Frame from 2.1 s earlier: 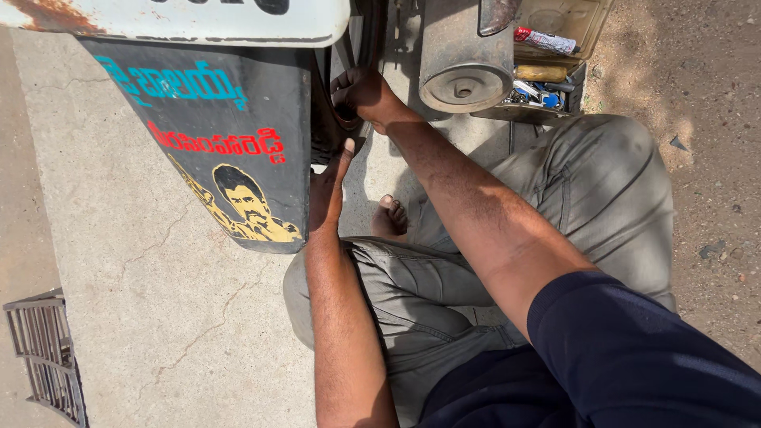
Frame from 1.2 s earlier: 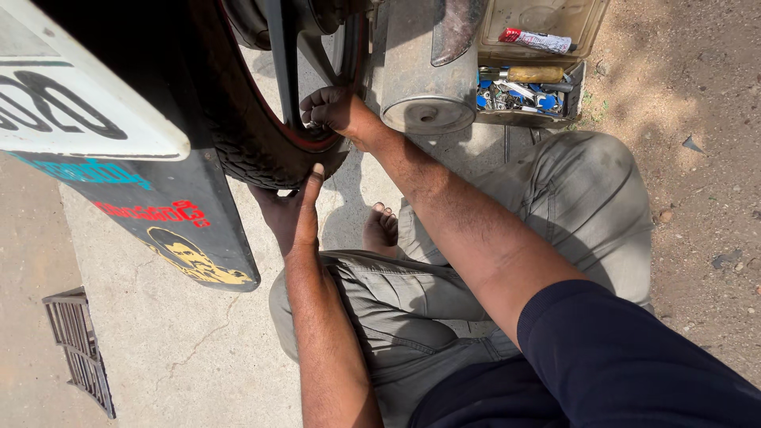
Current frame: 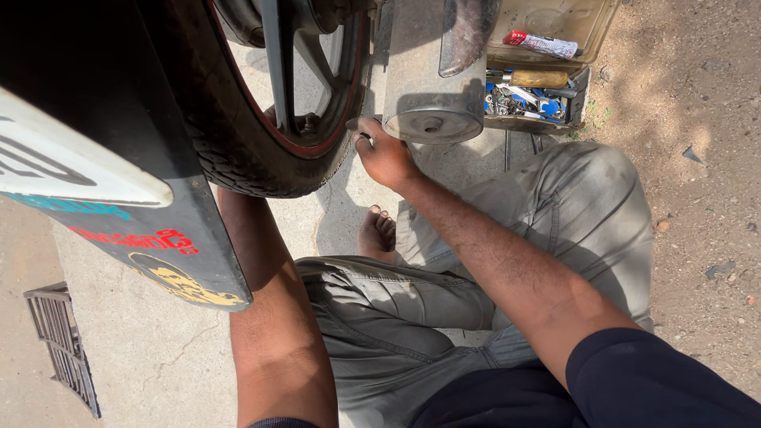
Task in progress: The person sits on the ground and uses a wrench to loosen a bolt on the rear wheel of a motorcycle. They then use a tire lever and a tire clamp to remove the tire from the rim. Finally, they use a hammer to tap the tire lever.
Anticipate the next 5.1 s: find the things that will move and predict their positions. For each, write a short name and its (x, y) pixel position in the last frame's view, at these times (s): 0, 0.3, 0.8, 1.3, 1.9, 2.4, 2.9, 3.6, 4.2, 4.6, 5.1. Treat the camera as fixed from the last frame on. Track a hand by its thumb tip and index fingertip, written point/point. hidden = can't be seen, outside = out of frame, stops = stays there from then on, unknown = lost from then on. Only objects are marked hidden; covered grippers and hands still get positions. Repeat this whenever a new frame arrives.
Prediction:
translucent plastic toolbox with tools: (545, 71) (545, 71) (545, 71) (545, 71) (545, 71) (545, 71) (545, 71) (545, 71) (541, 15) (613, 10) outside
black motorcycle wheel with red-striped rim: (285, 48) (280, 50) (285, 58) (291, 63) (290, 56) (279, 60) (277, 70) outside outside outside outside
left hand: (280, 116)/(247, 73) (280, 115)/(249, 76) (269, 113)/(244, 82) (264, 111)/(244, 86) (264, 107)/(251, 88) (283, 178)/(220, 173) (277, 156)/(216, 146) (240, 126)/(150, 120) (280, 119)/(204, 118) (260, 141)/(177, 139) (264, 143)/(177, 146)
right hand: (359, 140)/(354, 127) (331, 118)/(334, 112) (339, 123)/(340, 120) (301, 95)/(312, 112) (317, 102)/(314, 109) (414, 128)/(411, 118) (433, 155)/(429, 144) (616, 110)/(611, 114) (528, 97)/(531, 114) (574, 93)/(561, 103) (595, 73)/(587, 75)

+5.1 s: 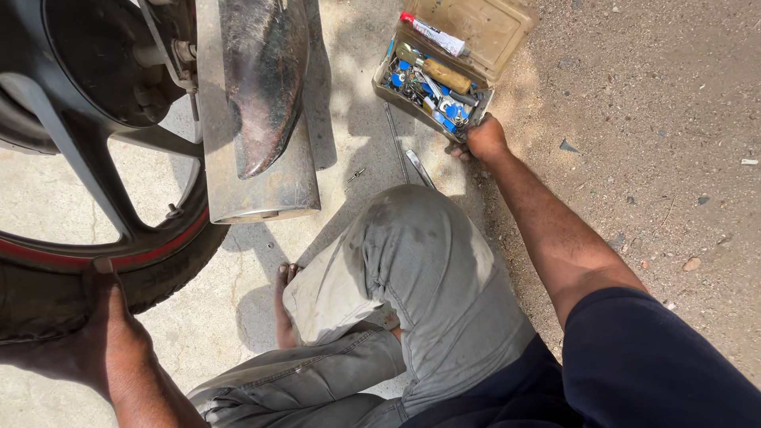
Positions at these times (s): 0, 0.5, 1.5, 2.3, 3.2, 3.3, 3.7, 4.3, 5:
translucent plastic toolbox with tools: (449, 69) (409, 38) stops
black motorcycle wheel with red-striped rim: (77, 101) (43, 84) (48, 148) (37, 218) (55, 150) (42, 163) (43, 168) (52, 148) (45, 158)
left hand: (114, 275)/outside (87, 267)/outside (113, 239)/(106, 239) (143, 297)/(132, 304) (149, 250)/(89, 259) (118, 255)/(61, 269) (124, 274)/(82, 261) (134, 254)/(104, 241) (88, 244)/(45, 234)
right hand: (468, 123)/(464, 125) (417, 177)/(433, 174) (461, 192)/(461, 181) outside (90, 175)/(89, 161) (91, 171)/(80, 157) (142, 216)/(150, 199) (146, 224)/(160, 209) (154, 219)/(171, 205)

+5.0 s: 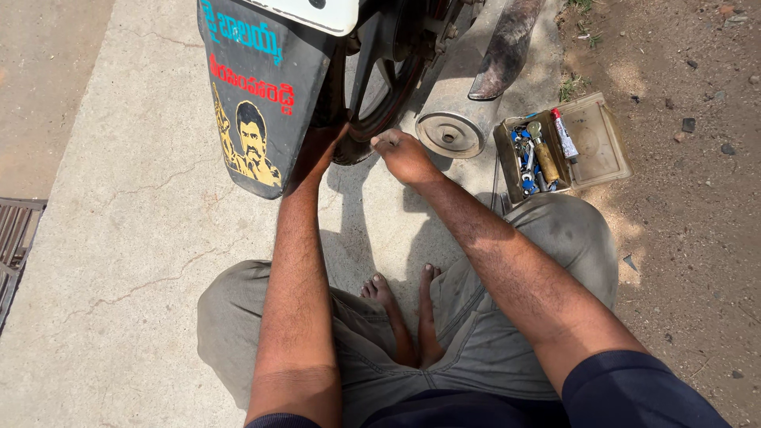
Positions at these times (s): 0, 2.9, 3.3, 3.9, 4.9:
round steel tire lever with curled end: hidden (373, 183) (369, 203) (397, 191) (373, 259)
black motorcycle wheel with red-striped rim: (386, 65) hidden (384, 21) (392, 57) (380, 76)
right hand: (374, 141)/(377, 143) (385, 206)/(376, 219) (381, 218)/(376, 232) (399, 196)/(401, 209) (353, 205)/(352, 233)

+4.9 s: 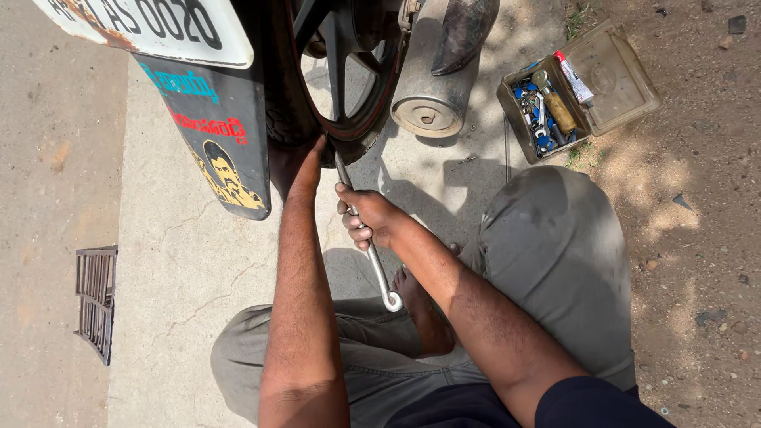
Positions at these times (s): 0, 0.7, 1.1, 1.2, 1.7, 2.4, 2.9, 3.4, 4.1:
round steel tire lever with curled end: (366, 235) (319, 214) (269, 196) (266, 203) (298, 201) (284, 228) (280, 220) (277, 212) (269, 259)
black motorcycle wheel with red-striped rim: (345, 42) (340, 35) (344, 36) (345, 38) (335, 45) (336, 15) (361, 63) (320, 17) (384, 122)
left hand: (326, 135)/(276, 127) (326, 265)/(311, 260) (263, 251)/(240, 243) (261, 251)/(241, 241) (301, 253)/(288, 251) (297, 271)/(278, 269) unknown
right hand: (338, 183)/(342, 211) (333, 157)/(320, 186) (326, 148)/(327, 81) (330, 149)/(324, 85) (333, 151)/(331, 96) (320, 172)/(323, 115) (299, 195)/(301, 163) (310, 187)/(325, 151) (356, 176)/(361, 145)

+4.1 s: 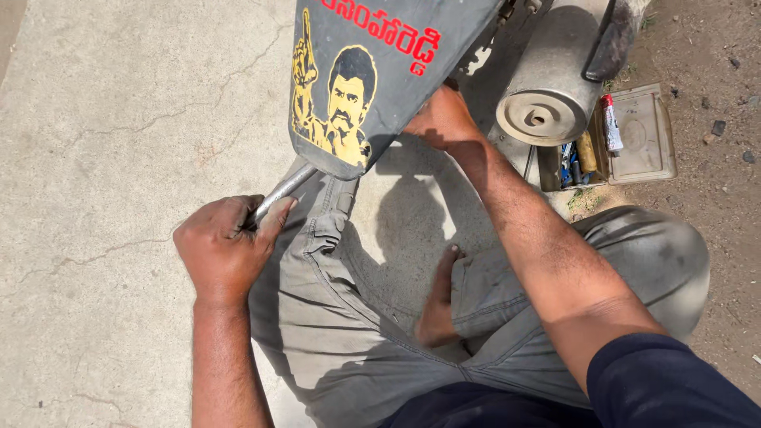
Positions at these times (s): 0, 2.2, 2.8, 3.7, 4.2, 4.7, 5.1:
round steel tire lever with curled end: (285, 190) (425, 161) (317, 195) (286, 178) (329, 218) (379, 238) (432, 243)
flat dark tire lever with loop handle: hidden (548, 216) (444, 226) (385, 210) (310, 213) (359, 289) (381, 326)
black motorcycle wheel with red-striped rim: (458, 71) (450, 56) stops
left hand: (287, 201)/(257, 206) (415, 214)/(391, 222) (310, 219)/(286, 223) (282, 202)/(256, 206) (324, 251)/(295, 259) (330, 319)/(314, 296) (364, 303)/(347, 292)
right hand: (387, 121)/(399, 87) (511, 193)/(494, 202) (427, 219)/(417, 250) (428, 184)/(414, 228) (357, 176)/(303, 191) (351, 247)/(340, 198) (404, 266)/(369, 229)

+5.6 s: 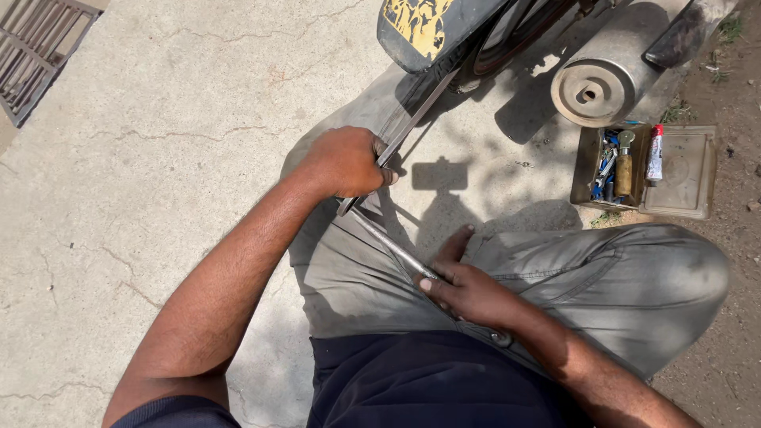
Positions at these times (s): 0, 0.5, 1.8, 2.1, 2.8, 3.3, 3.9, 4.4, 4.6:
round steel tire lever with curled end: (416, 266) (361, 262) (415, 252) (474, 217) (414, 181) (325, 152) (328, 172) (408, 188) (393, 166)
flat dark tire lever with loop handle: (402, 133) (396, 130) (402, 122) (376, 137) (295, 101) (288, 99) (280, 107) (283, 95) (280, 89)
left hand: (394, 180)/(379, 171) (383, 189)/(367, 173) (382, 180)/(364, 176) (356, 165)/(342, 174) (236, 81)/(237, 116) (234, 82)/(236, 108) (229, 84)/(224, 109) (232, 75)/(222, 95) (226, 77)/(221, 96)
right hand: (422, 284)/(432, 297) (360, 283)/(366, 274) (409, 262)/(411, 270) (476, 222)/(460, 222) (414, 195)/(397, 208) (331, 126)/(323, 142) (333, 144)/(329, 161) (418, 189)/(393, 209) (400, 159)/(378, 178)

